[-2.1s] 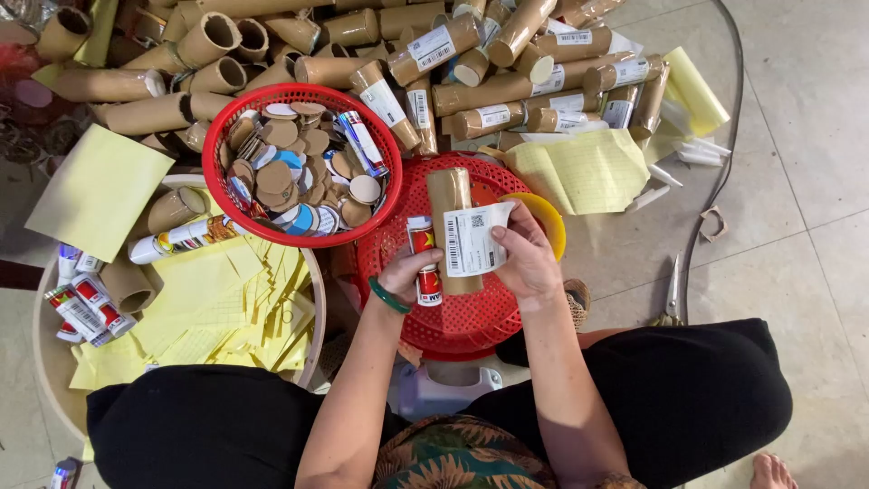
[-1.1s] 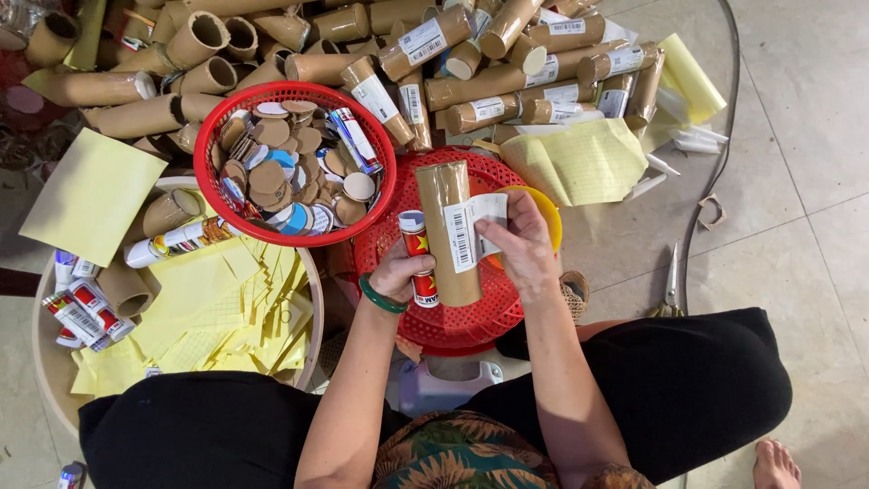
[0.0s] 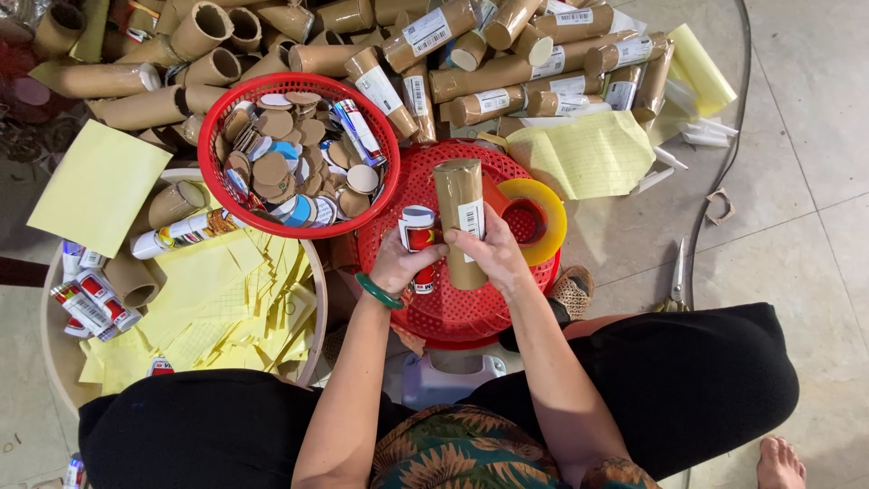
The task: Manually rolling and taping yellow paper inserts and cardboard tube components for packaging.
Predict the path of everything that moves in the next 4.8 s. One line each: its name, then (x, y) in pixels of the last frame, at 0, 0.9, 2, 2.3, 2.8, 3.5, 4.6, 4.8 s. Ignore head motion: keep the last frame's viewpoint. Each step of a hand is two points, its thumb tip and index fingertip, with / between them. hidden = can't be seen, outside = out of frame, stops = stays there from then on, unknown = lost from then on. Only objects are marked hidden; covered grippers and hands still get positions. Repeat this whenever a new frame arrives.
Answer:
brown cardboard tube: (462, 224) (428, 238) (451, 243) (446, 243) (435, 245) (389, 236) stops
white barcode label: (471, 225) (435, 242) (453, 251) (450, 246) (441, 251) hidden hidden hidden
red and white pen packs: (420, 247) (386, 238) (410, 271) (410, 275) (403, 278) (389, 246) (408, 232) (407, 232)
left hand: (444, 251)/(440, 232) (409, 226)/(397, 207) (436, 279)/(435, 254) (435, 281)/(433, 254) (431, 277)/(425, 258) (392, 240)/(390, 227) (317, 256)/(313, 252) (321, 262)/(305, 255)
right hand: (449, 235)/(455, 202) (426, 268)/(430, 239) (455, 217)/(458, 199) (454, 214)/(444, 204) (440, 218)/(456, 191) (395, 258)/(401, 234) (405, 241)/(409, 232) (404, 240)/(409, 231)

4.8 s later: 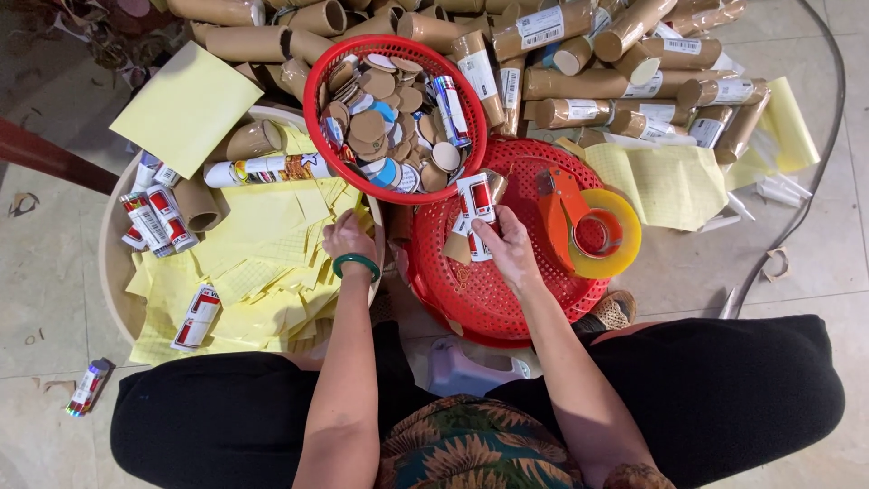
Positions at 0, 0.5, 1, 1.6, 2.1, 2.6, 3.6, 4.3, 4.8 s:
red and white pen packs: (477, 216) (509, 196) (558, 205) (542, 200) (496, 212) (462, 205) hidden hidden hidden
yellow gridded paper sheet: (330, 234) (413, 276) (524, 247) (513, 198) (498, 180) (471, 154) (471, 188) (489, 203) (460, 205)
left hand: (374, 229)/(359, 219) (424, 227)/(423, 216) (483, 208)/(483, 208) (504, 208)/(487, 195) (438, 190)/(464, 184) (431, 189)/(437, 179) (467, 202)/(454, 175) (477, 214)/(476, 192) (446, 196)/(441, 179)
right hand: (474, 223)/(477, 216) (504, 203)/(507, 190) (554, 212)/(560, 200) (533, 216)/(541, 193) (491, 230)/(506, 201) (493, 263)/(485, 226) (501, 238)/(511, 210) (494, 247)/(501, 211) (500, 235)/(549, 193)

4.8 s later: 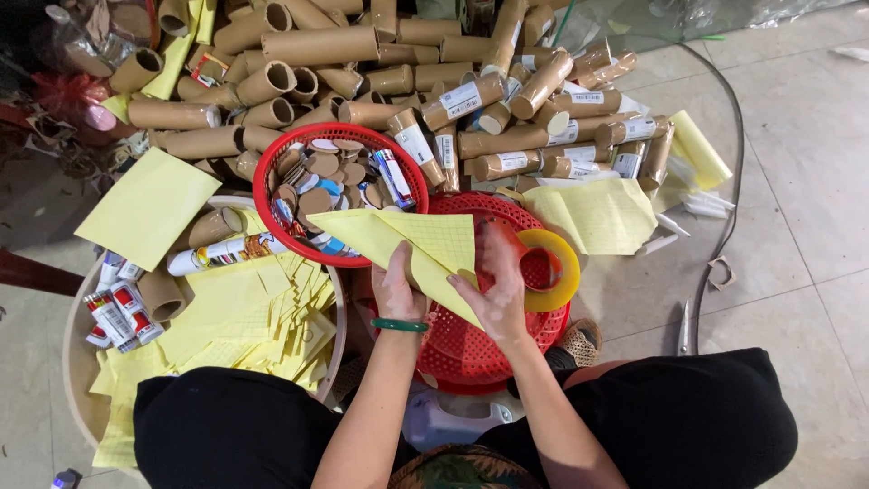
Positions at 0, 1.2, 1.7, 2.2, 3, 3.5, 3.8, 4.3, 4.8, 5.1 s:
brown cardboard tube: (438, 248) (438, 248) (438, 248) (438, 248) (444, 265) (448, 263) (463, 271) (479, 269) (478, 276) (483, 281)
yellow gridded paper sheet: (414, 253) (417, 263) (417, 266) (399, 255) (328, 262) (341, 232) (405, 219) (478, 255) (475, 275) (479, 275)
left hand: (404, 246)/(399, 230) (424, 244)/(423, 228) (387, 230)/(406, 243) (396, 232)/(405, 239) (331, 238)/(335, 245) (385, 237)/(335, 219) (447, 246)/(416, 219) (483, 278)/(469, 241) (450, 258)/(477, 249) (470, 269)/(481, 254)
right hand: (454, 275)/(491, 232) (453, 299)/(446, 289) (467, 298)/(452, 265) (458, 275)/(457, 272) (442, 305)/(421, 285) (433, 287)/(447, 240) (451, 292)/(460, 245) (486, 302)/(495, 234) (488, 262)/(489, 237) (490, 269)/(489, 237)

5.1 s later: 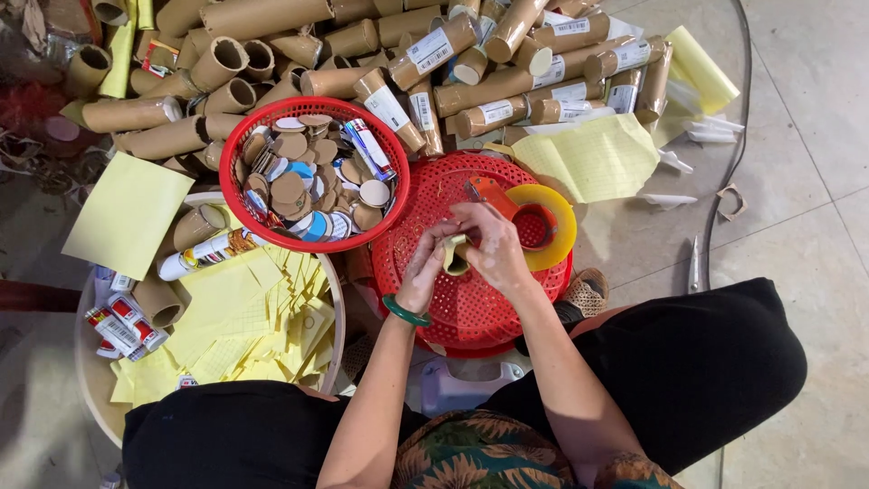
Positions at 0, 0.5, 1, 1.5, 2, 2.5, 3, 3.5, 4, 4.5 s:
brown cardboard tube: (455, 257) (456, 257) (448, 259) (446, 253) (445, 243) stops
round cardboard cap: hidden hidden hidden hidden hidden hidden hidden (340, 211) (434, 228) (439, 217)
left hand: (441, 245)/(453, 227) (453, 258)/(456, 233) (437, 256)/(453, 234) (437, 246)/(442, 228) (435, 243)/(438, 218) (413, 235)/(415, 216) (332, 190)/(312, 166) (354, 212)/(358, 207) (422, 227)/(414, 210) (424, 227)/(420, 219)
right hand: (461, 243)/(455, 209) (459, 250)/(456, 225) (462, 242)/(457, 233) (451, 243)/(454, 233) (455, 232)/(457, 223) (459, 229)/(461, 220) (479, 224)/(484, 215) (479, 254)/(502, 202) (481, 249)/(504, 194) (491, 248)/(516, 194)

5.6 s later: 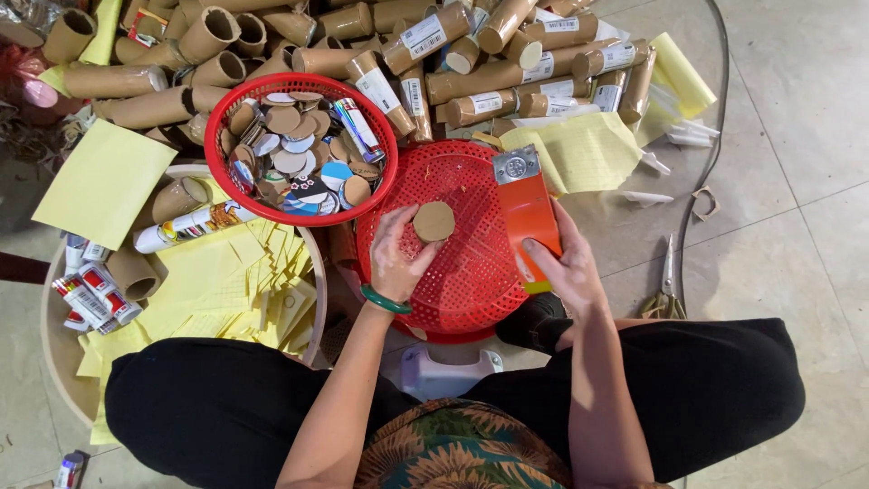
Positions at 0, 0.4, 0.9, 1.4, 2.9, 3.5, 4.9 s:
brown cardboard tube: (433, 227) (428, 232) (428, 232) (428, 232) (406, 224) (401, 227) (412, 230)
orange tape dispenser with tape roll: (528, 220) (527, 243) (517, 269) (536, 285) (516, 254) (502, 268) (487, 261)
round cardboard cap: (433, 220) (428, 228) (428, 228) (428, 228) (406, 216) (400, 221) (409, 224)
left hand: (437, 242)/(413, 206) (427, 231)/(397, 194) (440, 201)/(445, 203) (374, 198)/(373, 211) (422, 247)/(401, 187) (388, 219)/(370, 189) (425, 223)/(395, 197)
right hand: (527, 245)/(550, 198) (540, 276)/(543, 218) (542, 314)/(532, 244) (534, 305)/(534, 259) (521, 281)/(531, 230) (522, 305)/(515, 243) (482, 281)/(489, 230)

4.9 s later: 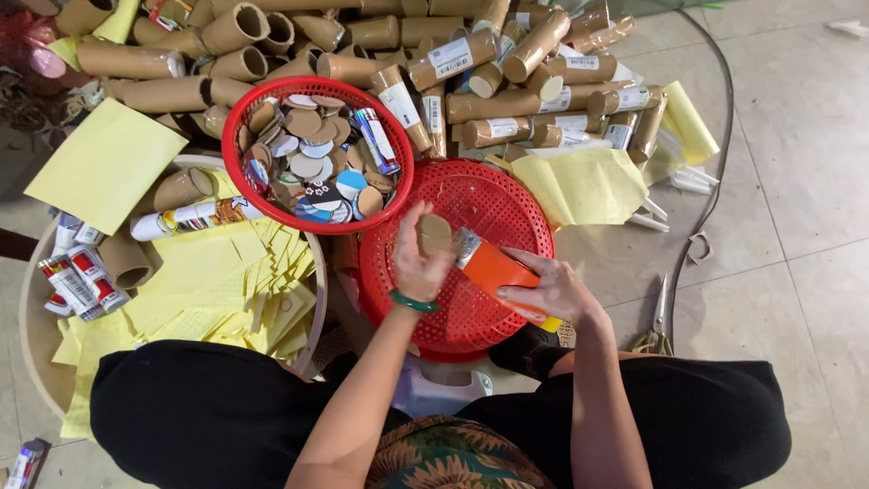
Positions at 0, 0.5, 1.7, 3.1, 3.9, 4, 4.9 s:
brown cardboard tube: (434, 239) (447, 222) (441, 243) (469, 184) (465, 109) stops
white barcode label: hidden hidden (449, 253) (465, 184) (466, 106) stops
orange tape dispenser with tape roll: (505, 277) (520, 263) stops
round cardboard cap: (433, 234) (448, 215) (413, 203) (456, 133) hidden hidden hidden
blue and white pen pack: (376, 140) (376, 140) (376, 140) (376, 140) (376, 140) (384, 126) (379, 186)
left hand: (448, 234)/(421, 205) (463, 215)/(449, 194) (427, 206)/(433, 202) (433, 224)/(450, 229) (389, 221)/(402, 232) (383, 219)/(394, 228) (407, 205)/(396, 193)
right hand: (500, 296)/(508, 247) (489, 299)/(504, 237) (439, 293)/(461, 247) (474, 237)/(480, 212) (397, 170)/(404, 133) (403, 162)/(412, 130) (422, 205)/(416, 195)

